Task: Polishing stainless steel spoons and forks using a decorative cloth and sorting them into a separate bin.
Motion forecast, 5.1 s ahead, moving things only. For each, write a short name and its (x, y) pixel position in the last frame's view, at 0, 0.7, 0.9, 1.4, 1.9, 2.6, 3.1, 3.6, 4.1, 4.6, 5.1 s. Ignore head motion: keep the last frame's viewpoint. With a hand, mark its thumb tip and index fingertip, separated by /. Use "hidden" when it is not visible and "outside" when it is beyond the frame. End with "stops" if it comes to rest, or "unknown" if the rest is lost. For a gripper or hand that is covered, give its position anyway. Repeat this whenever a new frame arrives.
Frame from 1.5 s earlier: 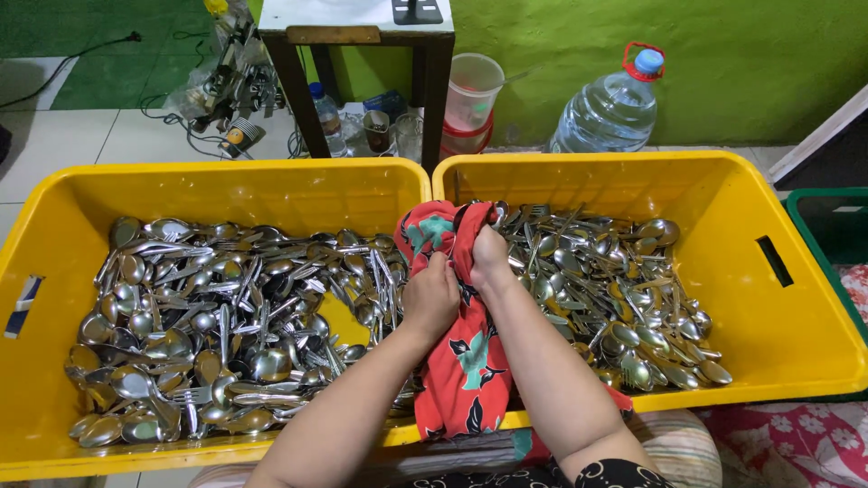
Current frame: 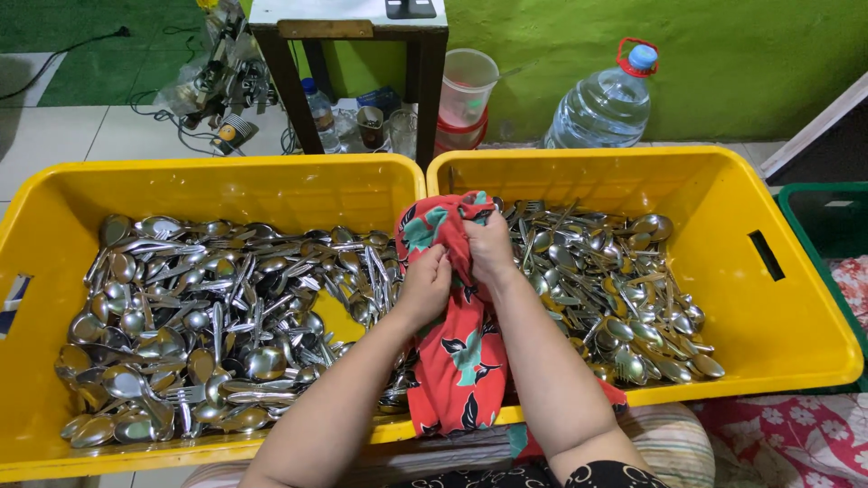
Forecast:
stainless steel spoon: hidden hidden (442, 201) (480, 196) (483, 210) (492, 202) (483, 197) (510, 188) (490, 190) (423, 232) hidden
left hand: (448, 259)/(456, 267) (446, 260)/(447, 261) (435, 255)/(437, 257) (449, 256)/(452, 268) (427, 251)/(436, 263) (434, 252)/(443, 269) (431, 245)/(440, 256) (457, 265)/(445, 221) (463, 275)/(445, 257) (435, 244)/(433, 252) (427, 235)/(424, 234)
right hand: (450, 217)/(461, 206) (463, 213)/(450, 212) (444, 227)/(436, 223) (471, 214)/(470, 207) (445, 233)/(450, 218) (466, 218)/(465, 211) (448, 239)/(443, 221) (470, 204)/(470, 209) (468, 204)/(472, 227) (450, 281)/(444, 273) (470, 203)/(467, 209)

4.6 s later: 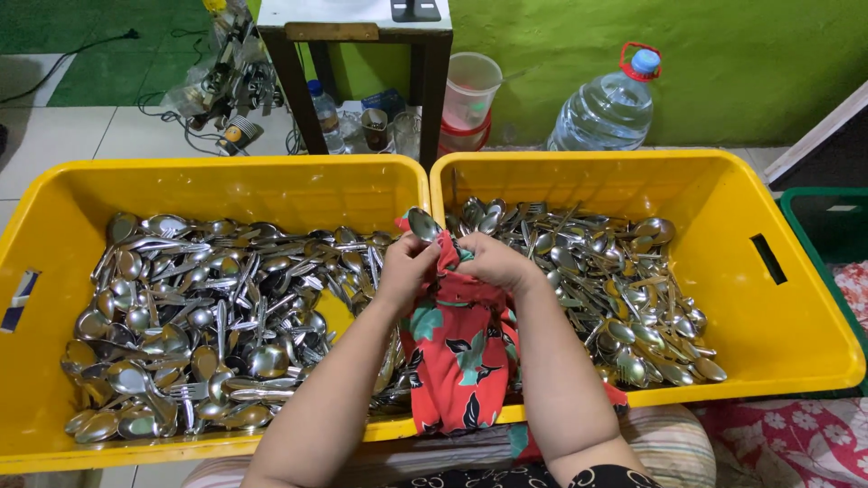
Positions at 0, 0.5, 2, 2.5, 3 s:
red floral cloth: (457, 331) (457, 313) (458, 326) (458, 323) (458, 316)
left hand: (439, 244)/(437, 252) (431, 234)/(427, 234) (441, 263)/(442, 265) (444, 259)/(445, 262) (448, 267)/(453, 263)
right hand: (453, 280)/(448, 272) (474, 204)/(470, 209) (434, 234)/(439, 231) (456, 220)/(455, 231) (487, 215)/(479, 226)

